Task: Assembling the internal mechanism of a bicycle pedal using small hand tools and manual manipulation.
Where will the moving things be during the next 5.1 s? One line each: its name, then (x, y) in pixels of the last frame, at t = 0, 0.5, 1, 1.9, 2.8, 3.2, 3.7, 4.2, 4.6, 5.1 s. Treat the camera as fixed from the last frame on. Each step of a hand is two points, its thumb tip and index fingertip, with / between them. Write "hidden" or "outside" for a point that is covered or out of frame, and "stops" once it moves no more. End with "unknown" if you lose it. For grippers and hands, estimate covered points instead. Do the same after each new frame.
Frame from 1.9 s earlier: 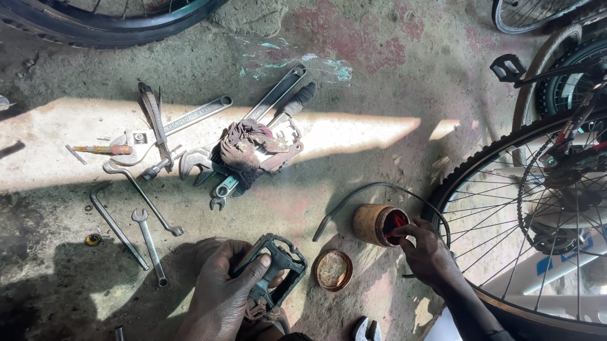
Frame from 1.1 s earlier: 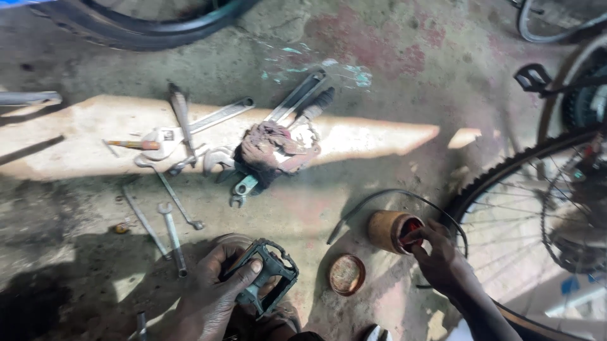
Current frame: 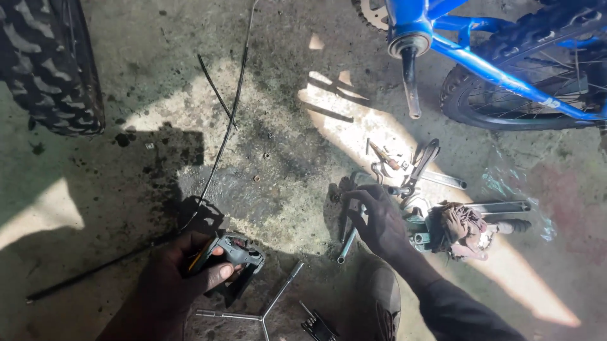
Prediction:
bicycle pedal: (230, 265) (235, 271) (241, 269) (245, 272) stops
left hand: (222, 276)/(220, 256) (227, 277)/(226, 264) (231, 260)/(233, 264) (235, 264)/(240, 261) stops
right hand: (348, 214)/(348, 197) (337, 204)/(338, 181) (324, 202)/(326, 184) (324, 201)/(321, 188) (321, 200)/(322, 193) (328, 198)/(331, 197) (337, 194)/(335, 185) (342, 196)/(335, 188) (342, 198)/(333, 189) (346, 197)/(338, 193)

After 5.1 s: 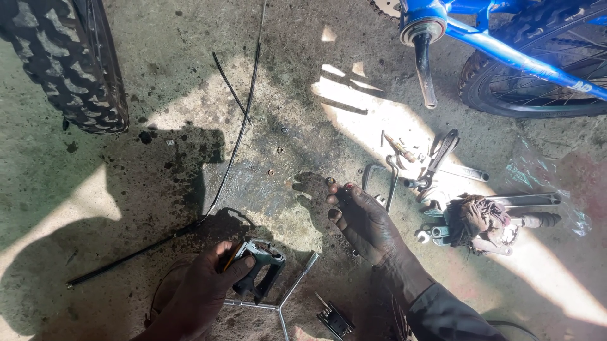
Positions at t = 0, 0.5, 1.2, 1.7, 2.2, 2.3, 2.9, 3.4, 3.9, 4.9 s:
right hand: (355, 192)/(347, 188) (355, 196)/(349, 187) (354, 197)/(353, 188) (358, 197)/(354, 189) (353, 200)/(356, 193) (352, 201)/(355, 193) (356, 206)/(356, 200) (360, 199)/(355, 199) (363, 206)/(362, 200) (391, 183)/(366, 201)

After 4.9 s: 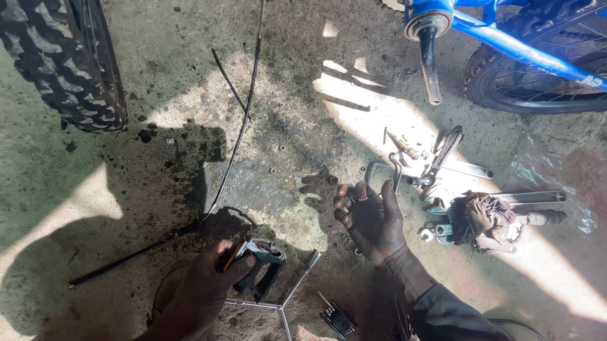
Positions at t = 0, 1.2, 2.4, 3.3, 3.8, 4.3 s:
bicycle pedal: (256, 266) (244, 282) (263, 272) stops
small round brass-colored cap: (332, 179) hidden (289, 229) (289, 236) (288, 239) (287, 233)
left hand: (249, 262)/(252, 261) (233, 242)/(247, 260) (276, 235)/(288, 220) (281, 246)/(290, 231) (280, 247)/(289, 234) (278, 240)/(288, 227)
right hand: (392, 181)/(367, 200) (328, 186)/(336, 174) (288, 248)/(300, 219) (283, 261)/(303, 240) (294, 255)/(301, 235) (294, 253)/(306, 216)

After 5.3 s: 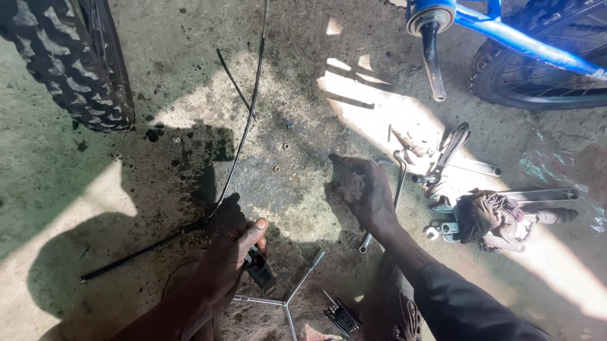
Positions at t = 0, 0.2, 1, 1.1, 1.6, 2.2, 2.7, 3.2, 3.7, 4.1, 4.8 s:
right hand: (335, 188)/(350, 164) (346, 191)/(354, 178) (363, 195)/(360, 191) (365, 194)/(360, 192) (376, 195)/(367, 194) (375, 193)/(362, 192) (371, 194)/(364, 196) (370, 203)/(362, 196) stops

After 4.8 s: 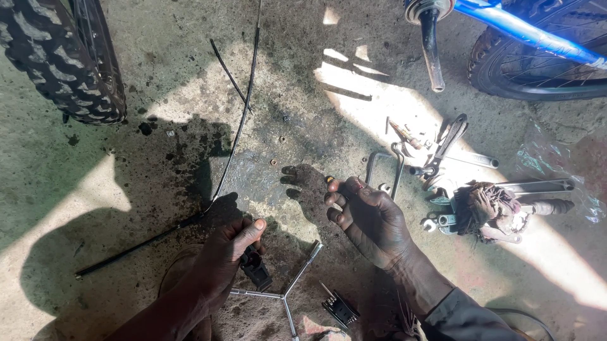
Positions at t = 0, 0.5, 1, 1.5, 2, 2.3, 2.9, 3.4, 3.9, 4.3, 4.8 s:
right hand: (364, 198)/(358, 191) (360, 198)/(353, 188) (355, 198)/(352, 191) (353, 202)/(339, 184) (355, 198)/(353, 193) (360, 194)/(352, 189) (369, 186)/(343, 185) (373, 168)/(353, 169) (345, 162)/(327, 163) (346, 159)/(322, 166) (332, 185)/(319, 167)

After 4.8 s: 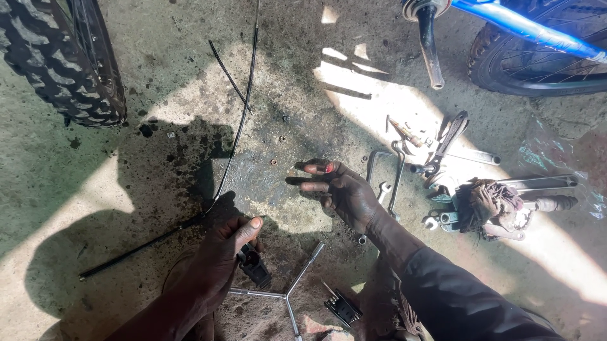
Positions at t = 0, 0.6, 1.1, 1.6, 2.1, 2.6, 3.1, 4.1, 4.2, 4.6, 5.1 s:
bicycle pedal: (253, 265) (254, 266) (254, 266) (253, 265) (253, 231) (264, 231) (269, 234) (268, 240) (268, 240) (269, 244) (275, 249)
left hand: (256, 223)/(253, 242) (258, 224)/(256, 241) (258, 224)/(255, 243) (256, 224)/(254, 241) (230, 193)/(245, 218) (239, 204)/(255, 213) (247, 208)/(258, 219) (256, 216)/(262, 226) (256, 216)/(262, 227) (260, 222)/(266, 230) (268, 219)/(269, 233)
right hand: (332, 184)/(319, 166) (337, 169)/(326, 162) (346, 161)/(319, 159) (375, 156)/(336, 153) (376, 179)/(321, 182) (370, 213)/(299, 216) (363, 243)/(288, 230) (332, 265)/(279, 243) (328, 269)/(278, 251) (315, 269)/(286, 287) (310, 279)/(289, 308)

